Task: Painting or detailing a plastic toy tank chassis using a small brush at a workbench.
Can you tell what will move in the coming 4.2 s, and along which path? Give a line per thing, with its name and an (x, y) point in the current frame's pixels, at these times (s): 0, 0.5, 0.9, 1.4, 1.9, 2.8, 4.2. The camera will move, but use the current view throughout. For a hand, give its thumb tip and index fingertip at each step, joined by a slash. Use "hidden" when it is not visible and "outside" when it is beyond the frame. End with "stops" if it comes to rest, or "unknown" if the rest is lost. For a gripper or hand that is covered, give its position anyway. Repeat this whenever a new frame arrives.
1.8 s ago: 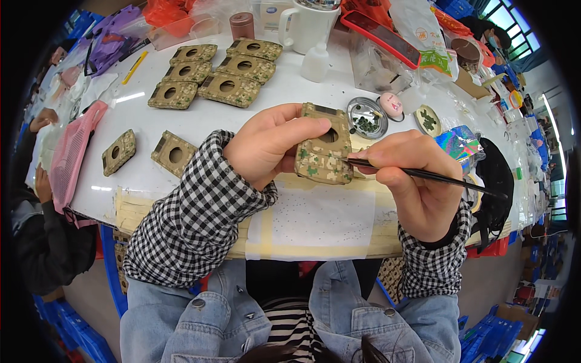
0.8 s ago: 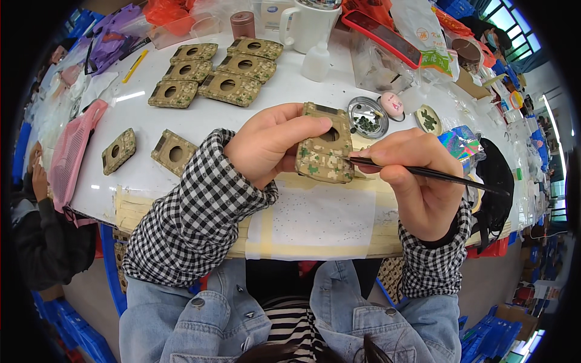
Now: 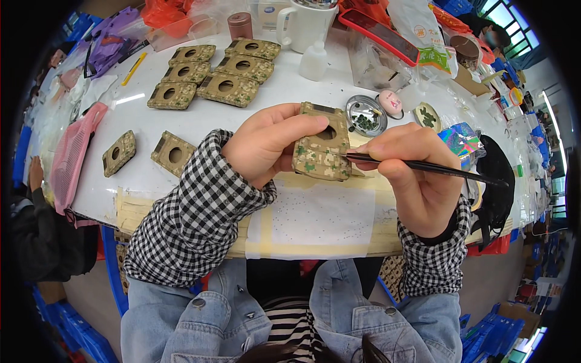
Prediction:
right hand: (369, 167)/(374, 154) (365, 170)/(376, 155) (365, 170)/(374, 155) (373, 166)/(376, 151) (386, 140)/(389, 130) (387, 143)/(394, 135) (399, 141)/(401, 139)

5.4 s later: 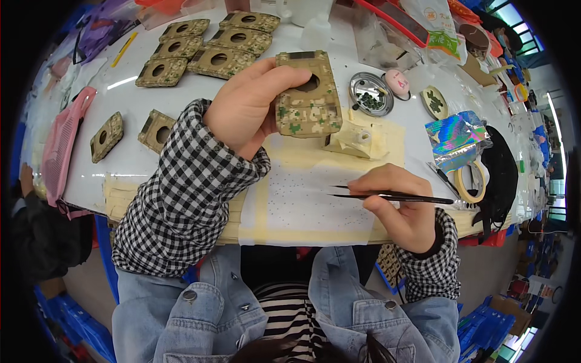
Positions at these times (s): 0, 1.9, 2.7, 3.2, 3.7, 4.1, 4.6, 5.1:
camouflage toy tank chassis: (307, 94) (312, 95) (312, 95) (313, 95) (312, 95) (312, 95) (312, 94) (319, 113)
black tweezers: (396, 196) hidden hidden (370, 178) (371, 178) (371, 177) (370, 178) (437, 195)

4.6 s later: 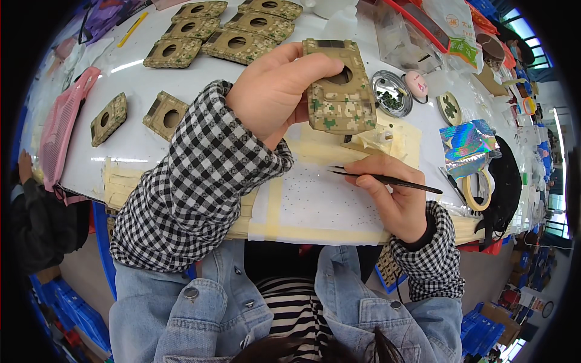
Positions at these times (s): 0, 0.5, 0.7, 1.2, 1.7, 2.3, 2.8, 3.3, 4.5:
camouflage toy tank chassis: (339, 87) (349, 109) (366, 134) (361, 144) (355, 141) (356, 164) stops
black tweezers: (388, 179) (459, 204) (447, 200) (429, 206) (442, 202) (459, 150) (458, 148) (457, 146) hidden
left hand: (333, 60)/(339, 65) (359, 78)/(362, 83) (379, 109)/(378, 125) (369, 125)/(369, 132) (365, 128)/(365, 130) (365, 158)/(365, 159) stops
right hand: (358, 181)/(353, 170) (416, 202)/(440, 154) (400, 182)/(428, 141) (386, 184)/(405, 149) (395, 194)/(413, 150) (464, 140)/(420, 141) (457, 137)/(419, 140) (456, 136)/(418, 139) unknown

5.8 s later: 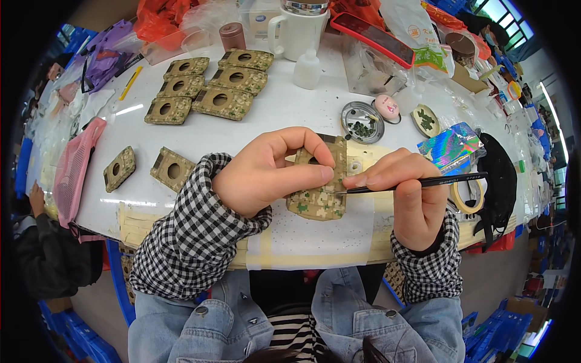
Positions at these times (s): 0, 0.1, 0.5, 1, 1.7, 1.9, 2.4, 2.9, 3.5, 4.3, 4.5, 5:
right hand: (400, 181)/(372, 183) (399, 182)/(371, 183) (395, 186)/(371, 183) (397, 184)/(371, 183) (392, 191)/(369, 185) (392, 191)/(369, 182) (390, 188)/(370, 182) (392, 188)/(370, 181) (408, 186)/(374, 180) (398, 187)/(370, 184) (396, 188)/(369, 184) (394, 190)/(369, 185)

